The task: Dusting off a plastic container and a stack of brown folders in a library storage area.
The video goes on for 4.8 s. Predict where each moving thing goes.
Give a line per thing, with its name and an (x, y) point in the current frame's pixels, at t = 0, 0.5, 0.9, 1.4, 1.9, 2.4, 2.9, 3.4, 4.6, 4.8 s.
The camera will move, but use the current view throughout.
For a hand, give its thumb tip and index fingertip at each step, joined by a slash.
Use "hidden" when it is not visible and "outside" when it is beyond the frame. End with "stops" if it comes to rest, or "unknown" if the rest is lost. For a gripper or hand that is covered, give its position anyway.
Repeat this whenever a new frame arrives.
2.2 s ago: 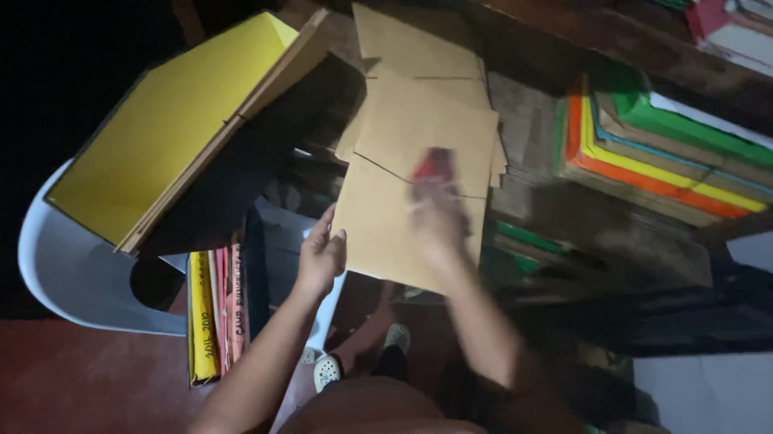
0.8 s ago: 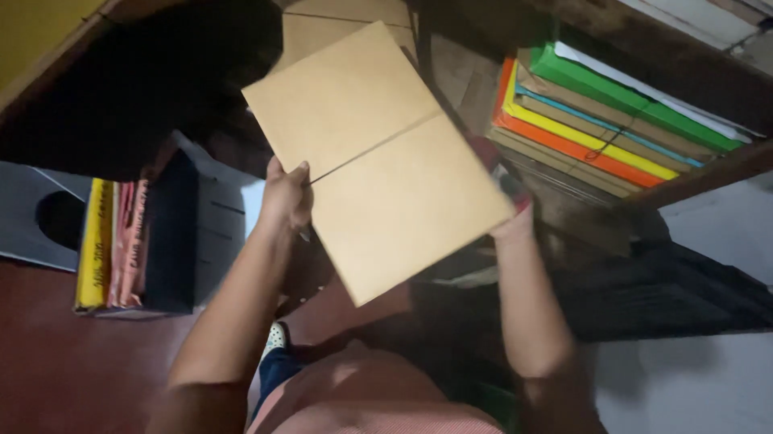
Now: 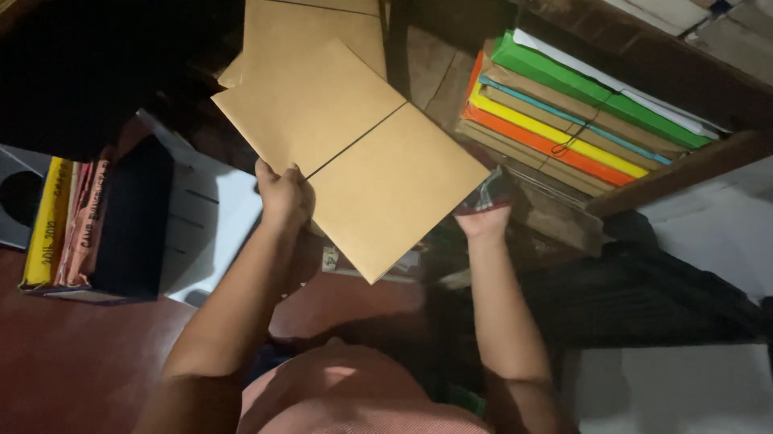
red and dark plaid cloth: (486, 195) (449, 181) (299, 167) (360, 82) (266, 44) (400, 115) (425, 192) (453, 279) outside outside
brown folder with elastic cord: (353, 151) (355, 200) (344, 210) (276, 183) (232, 196) (244, 209) (308, 208) (322, 183) outside outside
left hand: (291, 167)/(269, 155) (304, 175)/(296, 151) (309, 191)/(308, 163) (257, 154)/(263, 124) (245, 150)/(257, 117) (220, 158)/(231, 131) (256, 167)/(256, 143) (256, 174)/(239, 154) outside/(5, 90) (15, 106)/(31, 91)
right hand: (487, 167)/(472, 155) (448, 167)/(456, 170) (307, 183)/(291, 152) (348, 89)/(363, 75) (269, 47)/(282, 42) (411, 123)/(411, 113) (456, 157)/(443, 152) (479, 247)/(456, 231) outside outside

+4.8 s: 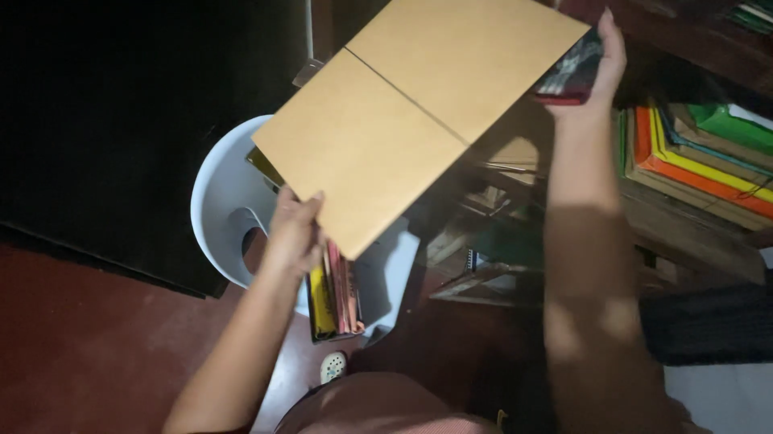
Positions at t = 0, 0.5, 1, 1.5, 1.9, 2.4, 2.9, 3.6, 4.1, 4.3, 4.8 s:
red and dark plaid cloth: (572, 72) (543, 31) (470, 12) (444, 14) (452, 23) (446, 41) (512, 112) (526, 117) (532, 110) (498, 106) (558, 153)
brown folder with elastic cord: (411, 100) (407, 104) (368, 95) (363, 108) (364, 112) (375, 119) (392, 102) stops
brown folder with elastic cord: (513, 139) (513, 139) (513, 139) (513, 139) (513, 139) (513, 139) (513, 139) (513, 139) (513, 139) (513, 139) (496, 106)
left hand: (318, 196)/(312, 177) (341, 189)/(351, 190) (320, 187)/(299, 164) (319, 210)/(332, 151) (315, 210)/(329, 152) (345, 189)/(338, 152) (346, 190)/(332, 139) (479, 153)/(463, 128) (467, 134)/(450, 120) (461, 137)/(444, 122) (476, 154)/(451, 125)
right hand: (611, 19)/(578, 6) (525, 37)/(561, 3) (470, 19)/outside (442, 24)/outside (441, 21)/outside (436, 72)/(444, 32) (514, 109)/(518, 102) (498, 131)/(515, 121) (516, 123)/(529, 100) (487, 121)/(504, 103) (551, 152)/(561, 142)

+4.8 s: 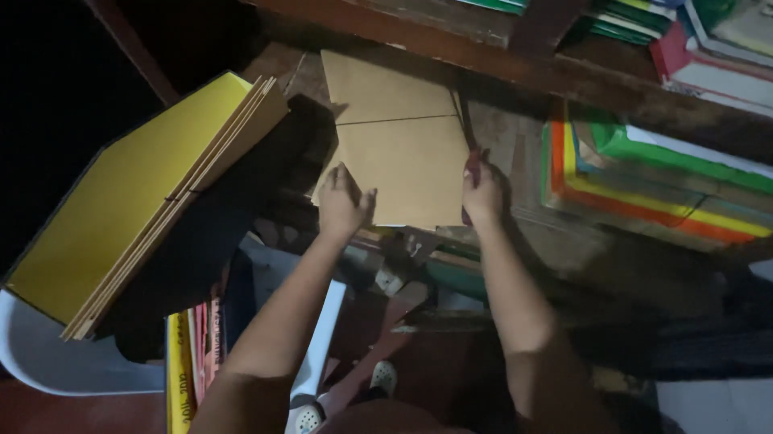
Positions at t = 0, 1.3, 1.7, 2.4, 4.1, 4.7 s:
red and dark plaid cloth: (472, 175) (349, 143) (449, 125) (500, 246) (427, 186) (406, 207)
brown folder with elastic cord: (399, 133) (396, 199) (392, 191) (416, 224) (427, 255) (429, 233)
left hand: (372, 193)/(343, 164) (332, 275)/(321, 242) (329, 268)/(319, 236) (344, 264)/(342, 229) (340, 273)/(337, 252) (345, 255)/(341, 239)
right hand: (462, 175)/(476, 161) (329, 161)/(331, 136) (436, 126)/(447, 113) (491, 233)/(493, 234) (417, 188)/(421, 165) (383, 229)/(387, 203)

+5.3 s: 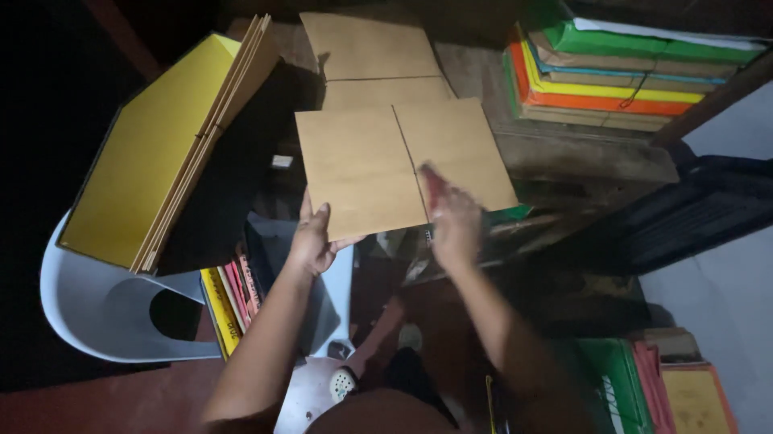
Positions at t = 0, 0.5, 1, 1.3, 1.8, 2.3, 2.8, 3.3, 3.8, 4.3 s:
red and dark plaid cloth: (434, 193) (448, 129) (353, 201) (430, 227) (519, 140) (423, 96) (288, 160) (303, 172) (207, 141) (196, 148)
brown folder with elastic cord: (407, 166) (409, 192) (426, 186) (427, 181) (452, 58) (322, 50) (230, 111) (240, 142) (192, 145) (186, 147)
left hand: (324, 201)/(306, 185) (328, 237)/(305, 220) (348, 239)/(325, 225) (348, 232)/(325, 216) (387, 165)/(363, 109) (286, 223)/(258, 144) (182, 250)/(180, 205) (198, 280)/(197, 222) (158, 282)/(159, 214) (126, 282)/(152, 219)
right hand: (437, 215)/(437, 197) (435, 143)/(440, 123) (357, 227)/(338, 206) (438, 263)/(417, 231) (506, 137)/(513, 124) (386, 79)/(420, 46) (253, 142)/(318, 117) (271, 156)/(325, 128) (198, 161)/(217, 105) (188, 170)/(199, 107)

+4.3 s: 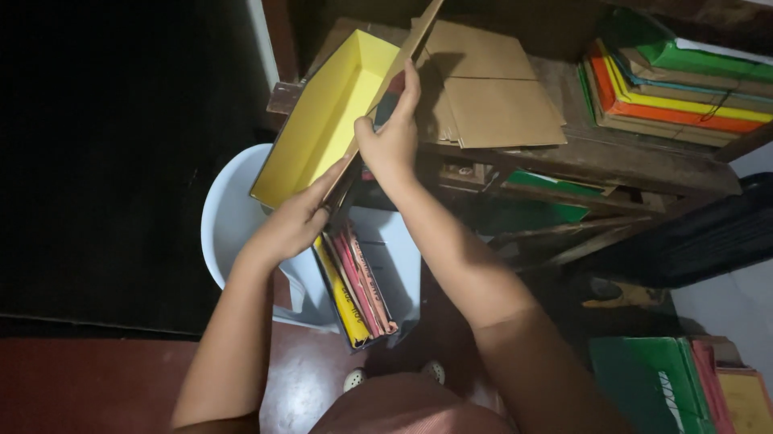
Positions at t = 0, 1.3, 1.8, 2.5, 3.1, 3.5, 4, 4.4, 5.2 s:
red and dark plaid cloth: (389, 104) (435, 127) (519, 78) (453, 110) (476, 111) (539, 126) (438, 99) (522, 80) (530, 160)
brown folder with elastic cord: (379, 102) (395, 82) stops
brown folder with elastic cord: (489, 84) (489, 84) (489, 84) (489, 84) (489, 84) (507, 97) (515, 132) (510, 134) (515, 144)
left hand: (313, 218)/(344, 163) (364, 183)/(338, 127) (479, 151)/(490, 110) (463, 132)/(427, 103) (447, 118)/(437, 119) (462, 134)/(448, 134) (458, 173)/(444, 170) (454, 176)/(450, 167) (454, 180)/(453, 170)
right hand: (369, 125)/(410, 65) (425, 126)/(453, 89) (506, 83)/(548, 48) (451, 138)/(444, 114) (474, 135)/(465, 112) (534, 148)/(537, 127) (436, 117)/(428, 96) (500, 92)/(505, 74) (511, 153)/(519, 147)

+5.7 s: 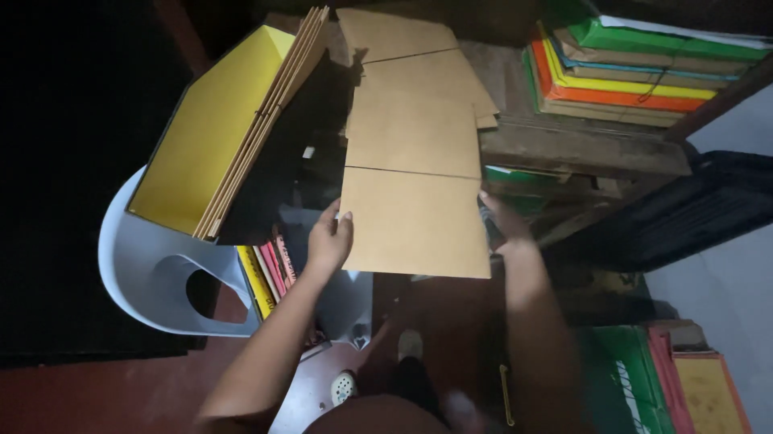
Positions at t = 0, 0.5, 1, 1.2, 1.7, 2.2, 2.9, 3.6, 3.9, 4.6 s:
red and dark plaid cloth: (488, 222) (528, 107) (466, 149) (475, 136) (374, 110) (438, 90) (427, 171) (563, 66) (457, 96) (283, 103)
brown folder with elastic cord: (413, 178) (479, 95) (441, 126) (433, 127) (440, 139) (438, 137) (442, 137) (438, 88) (363, 66) (225, 130)
left hand: (348, 216)/(347, 201) (402, 200)/(388, 166) (355, 140)/(339, 130) (370, 159)/(342, 137) (368, 180)/(343, 157) (364, 185)/(341, 163) (363, 171)/(341, 151) (400, 235)/(390, 143) (337, 242)/(322, 151) (170, 272)/(184, 191)
right hand: (470, 189)/(471, 204) (516, 133)/(524, 109) (488, 166)/(473, 154) (488, 155)/(480, 135) (366, 128)/(361, 110) (430, 91)/(431, 93) (416, 209)/(413, 168) (525, 58)/(564, 30) (483, 26)/outside (256, 92)/(294, 61)

